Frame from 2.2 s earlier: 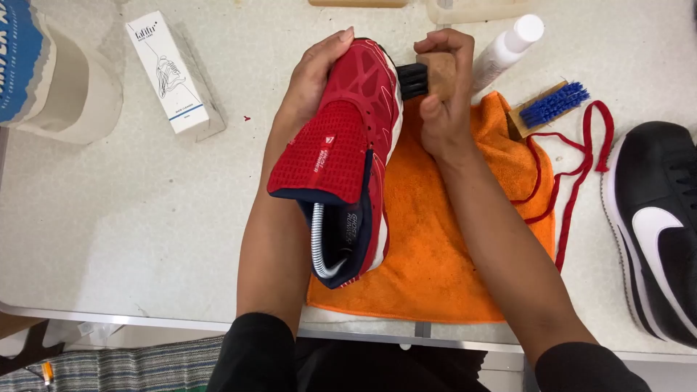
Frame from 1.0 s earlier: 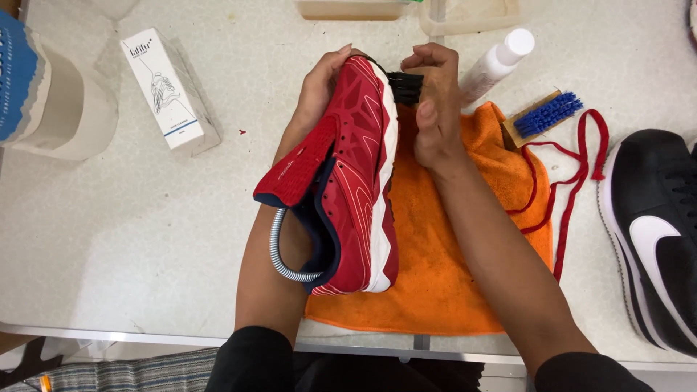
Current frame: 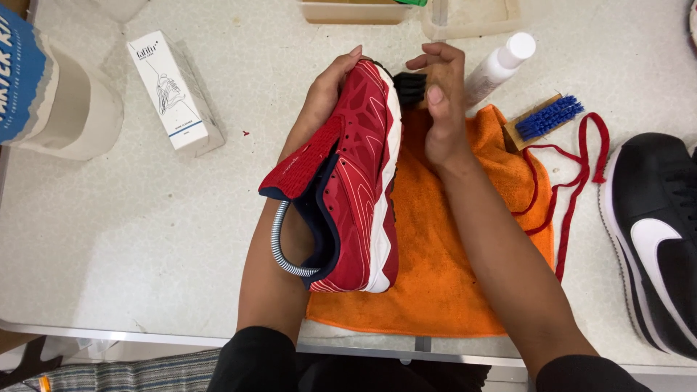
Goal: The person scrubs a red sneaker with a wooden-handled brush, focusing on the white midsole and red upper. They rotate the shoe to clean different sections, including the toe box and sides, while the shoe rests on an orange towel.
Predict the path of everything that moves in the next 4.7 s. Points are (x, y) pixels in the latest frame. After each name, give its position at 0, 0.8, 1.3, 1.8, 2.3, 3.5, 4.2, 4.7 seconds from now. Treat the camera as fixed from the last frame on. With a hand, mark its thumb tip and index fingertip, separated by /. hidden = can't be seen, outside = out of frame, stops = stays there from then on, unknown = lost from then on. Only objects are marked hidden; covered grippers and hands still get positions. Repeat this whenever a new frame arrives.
wooden brush with black bristles: (419, 86) (426, 80) (425, 81) (430, 73) (425, 75) (426, 78) (418, 68) (415, 68)
left hand: (359, 49)/(363, 61) (367, 47)/(354, 75) (365, 50)/(368, 74) (367, 47)/(350, 82) (369, 48)/(350, 77) (369, 59)/(376, 61) (373, 52)/(377, 80) (365, 44)/(369, 74)
right hand: (431, 92)/(424, 50) (427, 90)/(428, 58) (426, 97)/(438, 53) (436, 77)/(440, 49) (424, 78)/(445, 47) (443, 78)/(439, 41) (412, 75)/(432, 40) (424, 70)/(431, 44)

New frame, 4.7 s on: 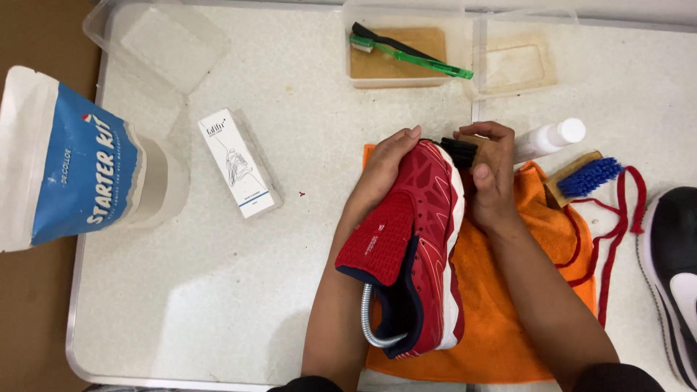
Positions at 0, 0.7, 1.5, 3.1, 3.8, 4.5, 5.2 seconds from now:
red sneaker with white midsole: (409, 250) (397, 251) (418, 239) (433, 236) (435, 239) (424, 250) (394, 263)
wooden brush with black bristles: (468, 154) (475, 162) (494, 159) (466, 155) (467, 154) (473, 161) (477, 169)
left hand: (419, 129)/(420, 153) (412, 133)/(423, 141) (412, 152)/(408, 143) unknown
right hand: (481, 165)/(479, 126) (482, 169)/(474, 133) (519, 162)/(477, 138) (476, 153)/(479, 117) (478, 154)/(483, 119) (470, 177)/(488, 132) (485, 187)/(485, 141)

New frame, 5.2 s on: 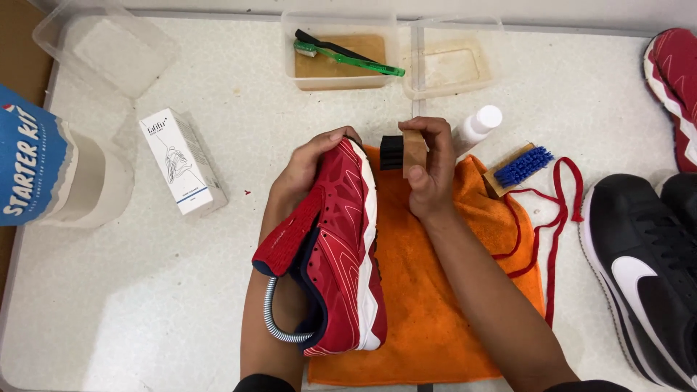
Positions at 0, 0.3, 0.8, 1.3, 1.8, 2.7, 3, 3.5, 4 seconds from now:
left hand: (344, 135)/(360, 145) (340, 135)/(361, 139) (343, 136)/(371, 137) stops
right hand: (409, 167)/(414, 127) (411, 166)/(411, 127) (409, 163)/(406, 125) (407, 159)/(404, 123) (412, 156)/(404, 124) (417, 147)/(401, 126) (419, 144)/(402, 125) (417, 141)/(399, 127) (407, 169)/(412, 119)

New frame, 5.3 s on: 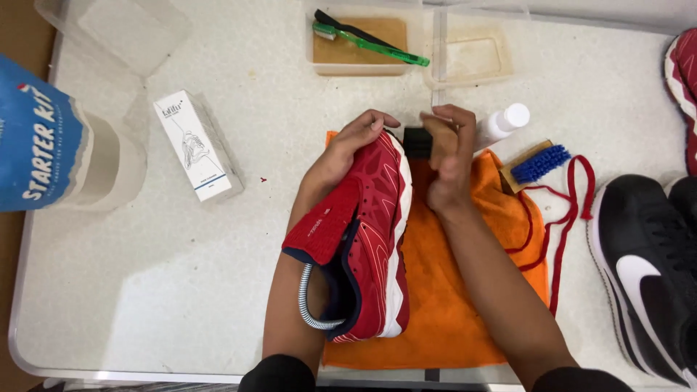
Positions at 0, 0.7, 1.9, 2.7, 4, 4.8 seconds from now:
red sneaker with white midsole: (359, 237) (354, 235) (351, 242) (363, 242) (382, 239) (386, 242)
wooden brush with black bristles: (429, 142) (430, 144) (429, 153) (424, 145) (404, 156) (394, 151)
left hand: (378, 122)/(397, 123) (374, 122)/(394, 121) (369, 130)/(390, 130) (382, 133)/(367, 149) (366, 130)/(367, 144) (345, 115)/(398, 134)
right hand: (447, 161)/(437, 113) (461, 154)/(435, 109) (437, 174)/(433, 124) (422, 162)/(437, 113) (414, 168)/(408, 131) (398, 170)/(403, 138)

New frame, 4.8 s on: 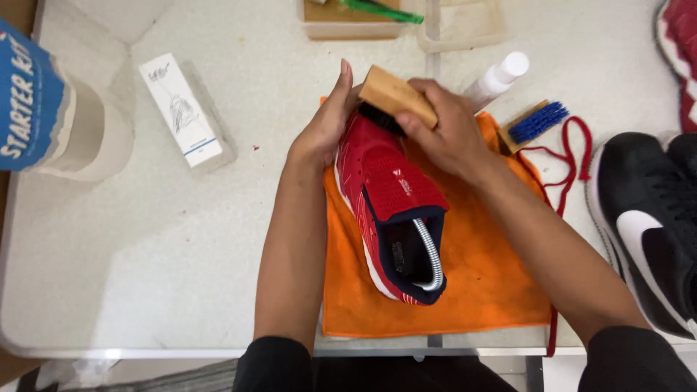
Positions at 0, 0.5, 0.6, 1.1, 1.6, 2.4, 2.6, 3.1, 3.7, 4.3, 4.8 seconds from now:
red sneaker with white midsole: (389, 198) (385, 200) (387, 200) (387, 204) (386, 216) (392, 210) (395, 214) (402, 210) (400, 204) (401, 227) (397, 206)
wooden brush with black bristles: (395, 100) (396, 99) (399, 95) (395, 123) (400, 181) (398, 164) (404, 179) (398, 170) (410, 153) (410, 187) (414, 131)
left hand: (344, 57)/(399, 86) (349, 60)/(381, 88) (352, 61)/(378, 82) (370, 72)/(373, 101) (384, 81)/(373, 102) (390, 89)/(381, 103) (397, 97)/(385, 99) (409, 100)/(394, 102) (405, 98)/(383, 104) (404, 96)/(386, 105) (388, 107)/(386, 102)
right hand: (400, 118)/(405, 88) (400, 124)/(404, 94) (403, 118)/(405, 95) (401, 142)/(393, 116) (406, 191)/(393, 158) (408, 189)/(409, 170) (419, 200)/(406, 171) (404, 186)/(408, 163) (417, 178)/(413, 156) (431, 202)/(401, 169) (433, 151)/(404, 103)

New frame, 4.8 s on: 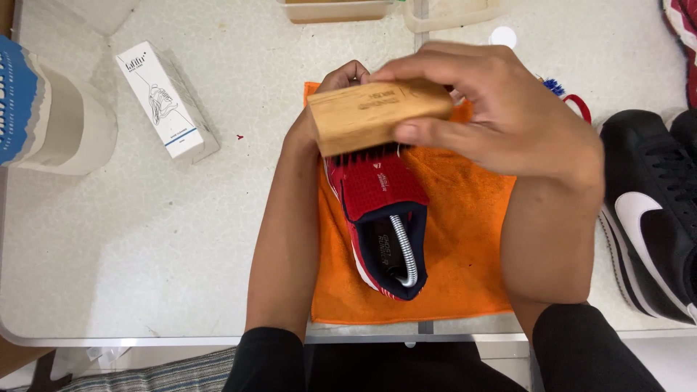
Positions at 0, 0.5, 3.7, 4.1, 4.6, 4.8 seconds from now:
red sneaker with white midsole: (377, 196) (377, 197) (362, 161) (362, 161) (371, 188) (371, 209)
wooden brush with black bristles: (379, 117) (405, 113) (366, 99) (374, 143) (384, 110) (393, 158)
left hand: (369, 95)/(367, 89) (383, 86)/(369, 93) unknown
right hand: (398, 137)/(369, 88) (423, 135)/(399, 80) (384, 117)/(377, 83) (407, 150)/(379, 112) (408, 138)/(389, 102) (434, 180)/(390, 129)

